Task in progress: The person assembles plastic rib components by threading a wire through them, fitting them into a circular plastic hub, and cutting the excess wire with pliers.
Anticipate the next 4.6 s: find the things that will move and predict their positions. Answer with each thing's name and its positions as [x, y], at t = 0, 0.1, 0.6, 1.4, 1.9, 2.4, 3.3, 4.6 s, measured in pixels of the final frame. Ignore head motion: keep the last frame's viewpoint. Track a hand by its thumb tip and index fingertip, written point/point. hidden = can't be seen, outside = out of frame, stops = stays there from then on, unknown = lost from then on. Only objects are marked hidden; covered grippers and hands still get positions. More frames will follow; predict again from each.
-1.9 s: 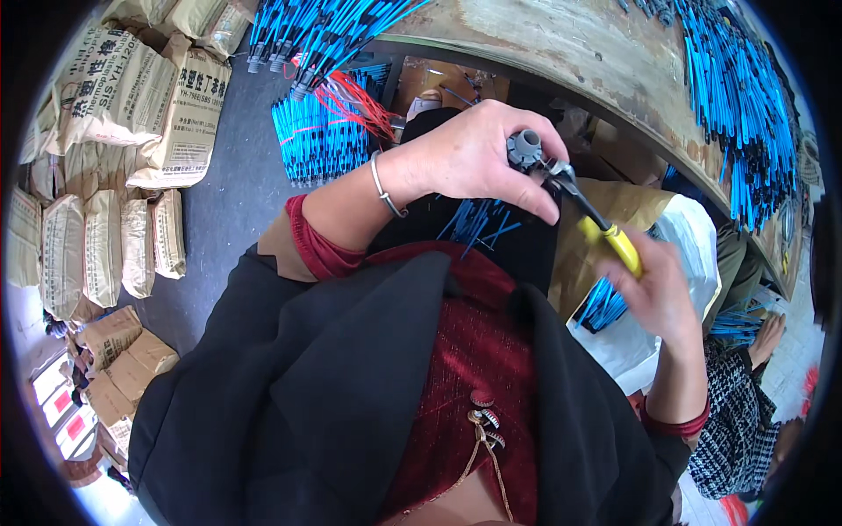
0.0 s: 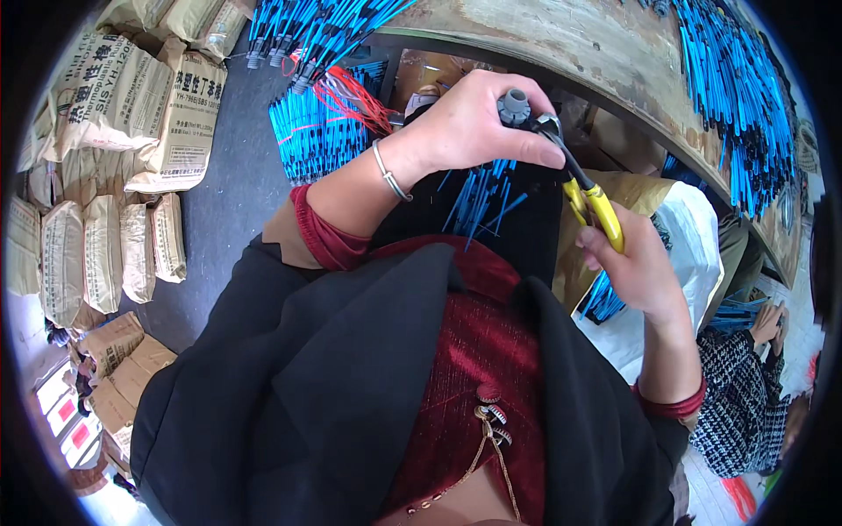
yellow-handled cutting pliers: [580, 181] [635, 184] [599, 172] [641, 177] [581, 114] [583, 104] [575, 189] [578, 181]
bundle of blue plastic ribs: [489, 178] [489, 173] [485, 177] [480, 177] [490, 193] [493, 199] [489, 194] [487, 189]
left hand: [552, 165]/[553, 122] [548, 160]/[562, 99] [524, 176]/[543, 119] [521, 178]/[536, 129] [543, 198]/[555, 120] [541, 199]/[559, 124] [536, 191]/[547, 147] [539, 176]/[540, 141]
right hand: [584, 241]/[577, 216] [593, 236]/[595, 181] [610, 191]/[617, 153] [614, 195]/[641, 151] [537, 142]/[572, 103] [559, 144]/[578, 99] [605, 225]/[588, 153] [577, 200]/[583, 168]

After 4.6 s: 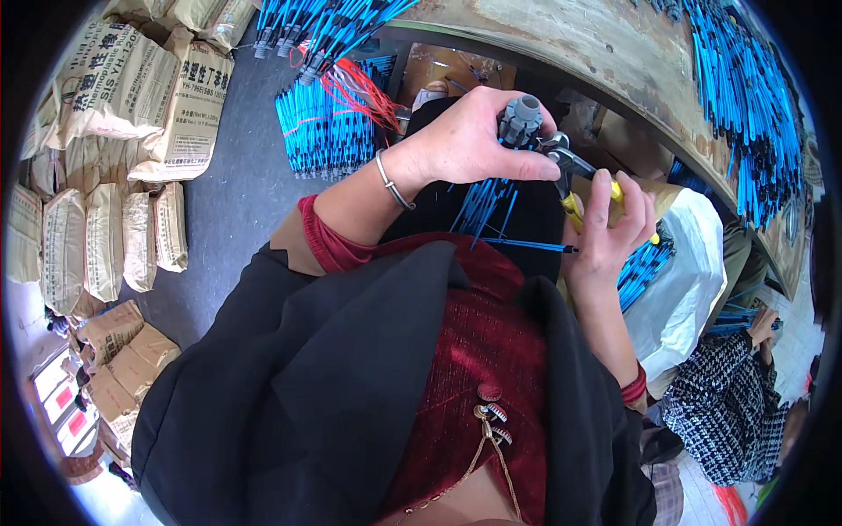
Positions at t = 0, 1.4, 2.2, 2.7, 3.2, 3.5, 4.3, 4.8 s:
yellow-handled cutting pliers: [587, 181] [577, 211] [582, 208] [581, 207] [557, 211] [566, 175] [644, 80] [644, 80]
bundle of blue plastic ribs: [495, 187] [496, 195] [497, 202] [496, 196] [483, 192] [487, 173] [452, 136] [586, 234]
left hand: [548, 175]/[550, 140] [534, 198]/[548, 163] [549, 202]/[555, 170] [543, 194]/[551, 163] [507, 186]/[525, 147] [532, 161]/[533, 140] [195, 75]/[230, 38] [450, 85]/[504, 101]
right hand: [585, 200]/[592, 168] [589, 300]/[562, 240] [607, 246]/[598, 202] [610, 260]/[600, 236] [575, 255]/[566, 234] [595, 217]/[588, 189] [559, 232]/[614, 179] [592, 323]/[656, 297]

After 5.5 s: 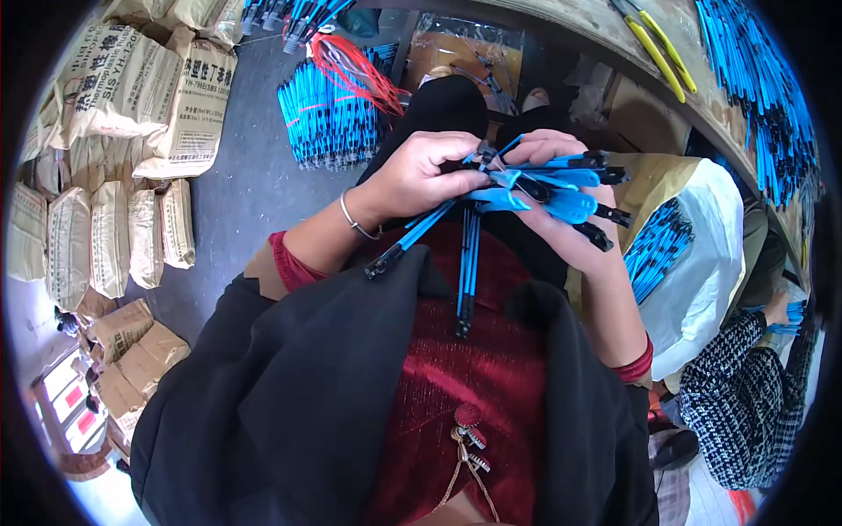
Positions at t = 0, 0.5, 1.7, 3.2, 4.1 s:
bundle of blue plastic ribs: [500, 195] [524, 171] [523, 165] [536, 123] [522, 135]
thin metal wire: [510, 178] hidden [552, 120] hidden [533, 126]
left hand: [482, 183]/[491, 169] [498, 166]/[508, 161] [509, 116]/[511, 124] [517, 139]/[540, 100] [532, 111]/[525, 114]
right hand: [516, 192]/[533, 160] [532, 163]/[542, 119] [557, 137]/[575, 99] [555, 106]/[568, 89] [546, 163]/[554, 106]

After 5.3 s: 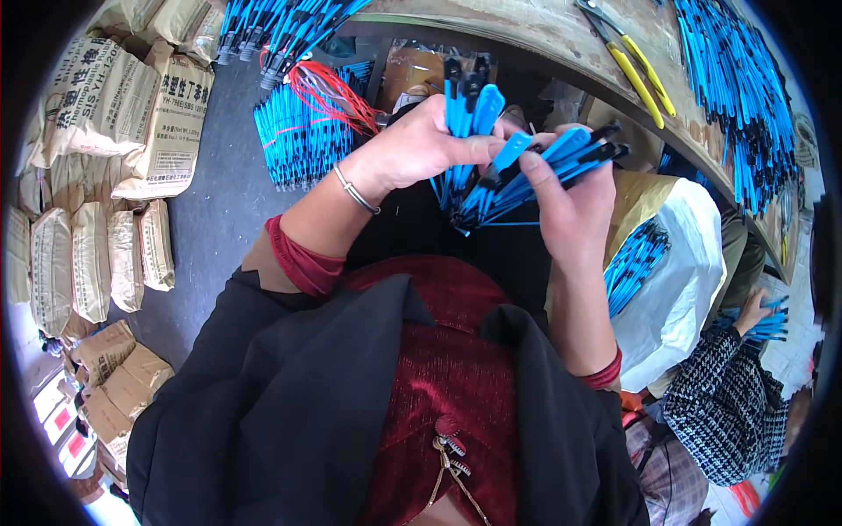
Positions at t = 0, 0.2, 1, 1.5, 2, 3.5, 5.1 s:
bundle of blue plastic ribs: [500, 168] [484, 171] [493, 172] [530, 172] [567, 186] [470, 195] [476, 142]
gray circular plastic hub: hidden hidden hidden hidden hidden [472, 143] [489, 120]
thin metal wire: [516, 146] [516, 143] hidden hidden hidden [491, 173] [482, 130]
left hand: [508, 150]/[504, 154] [484, 157]/[485, 155] [496, 153]/[492, 149] [539, 171]/[520, 151] unknown
right hand: [518, 159]/[561, 124] [556, 227]/[619, 113] [481, 189]/[497, 176] [508, 192]/[529, 176] [557, 196]/[573, 183] [474, 213]/[496, 185] [475, 170]/[486, 152]

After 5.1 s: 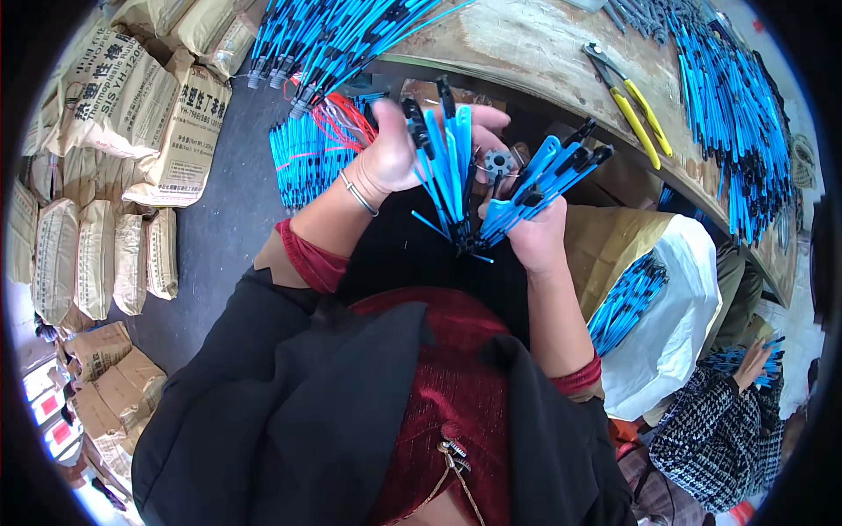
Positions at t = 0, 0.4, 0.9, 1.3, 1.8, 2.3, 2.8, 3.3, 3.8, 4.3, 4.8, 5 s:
bundle of blue plastic ribs: [487, 184] [494, 191] [504, 238] [516, 251] [517, 252] [519, 251] [521, 242] [510, 245] [509, 218] [490, 219] [489, 204] [495, 201]
gray circular plastic hub: [499, 163] [501, 170] [505, 214] [517, 223] [525, 222] [530, 225] [528, 225] [505, 235] [511, 203] [484, 210] [488, 208] [493, 209]
thin metal wire: [492, 172] [502, 197] [515, 232] [528, 245] [545, 226] hidden hidden hidden hidden hidden [506, 211] [514, 212]
left hand: [463, 142]/[504, 139] [496, 196]/[501, 160] [504, 228]/[513, 204] [508, 243]/[518, 214] [517, 239]/[523, 212] [528, 235]/[539, 200] [513, 236]/[531, 203] [495, 226]/[565, 168] [470, 230]/[474, 183] [486, 231]/[476, 200] [491, 235]/[480, 203] [493, 238]/[485, 210]
right hand: [484, 210]/[495, 193] [481, 211]/[500, 192] [547, 239]/[527, 209] [531, 272]/[521, 259] [524, 249]/[534, 228] [521, 251]/[539, 221] [515, 256]/[518, 210] [493, 268]/[485, 209] [491, 225]/[503, 189] [499, 230]/[529, 187] [503, 224]/[504, 192] [500, 235]/[499, 199]

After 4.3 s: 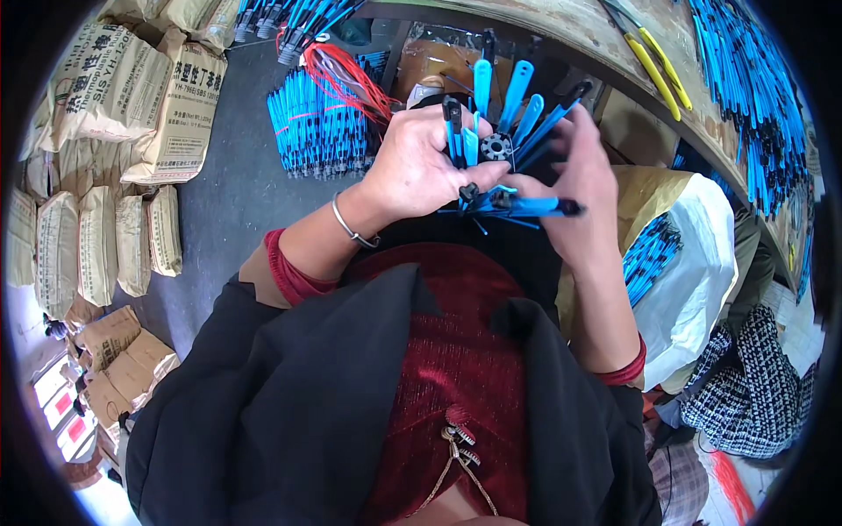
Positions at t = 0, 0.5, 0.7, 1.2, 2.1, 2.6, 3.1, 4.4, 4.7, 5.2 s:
yellow-handled cutting pliers: [649, 57] [649, 57] [649, 57] [649, 57] [649, 57] [649, 57] [649, 57] [639, 36] [686, 80] [595, 213]
bundle of blue plastic ribs: [503, 160] [501, 144] [508, 141] [522, 154] [517, 144] [503, 138] [530, 161] [520, 156] [510, 154] [529, 164]
gray circular plastic hub: [496, 150] [500, 148] [506, 149] [519, 159] [514, 147] [498, 148] [520, 169] [507, 164] [504, 161] [520, 168]
thin metal wire: hidden [519, 152] [528, 154] [534, 169] [528, 155] [531, 168] [535, 183] [528, 170] [524, 169] [541, 177]
left hand: [498, 173]/[487, 140] [503, 177]/[491, 142] [506, 180]/[497, 149] [514, 185]/[509, 151] [529, 181]/[522, 138] [516, 182]/[521, 155] [525, 195]/[533, 171] [528, 190]/[528, 181] [522, 187]/[520, 176] [541, 205]/[548, 180]
right hand: [512, 174]/[545, 128] [517, 166]/[516, 132] [514, 179]/[511, 141] [509, 189]/[510, 157] [518, 178]/[521, 158] [513, 186]/[519, 170] [536, 186]/[539, 159] [645, 50]/[667, 32] [683, 70]/[681, 52] [601, 233]/[621, 195]

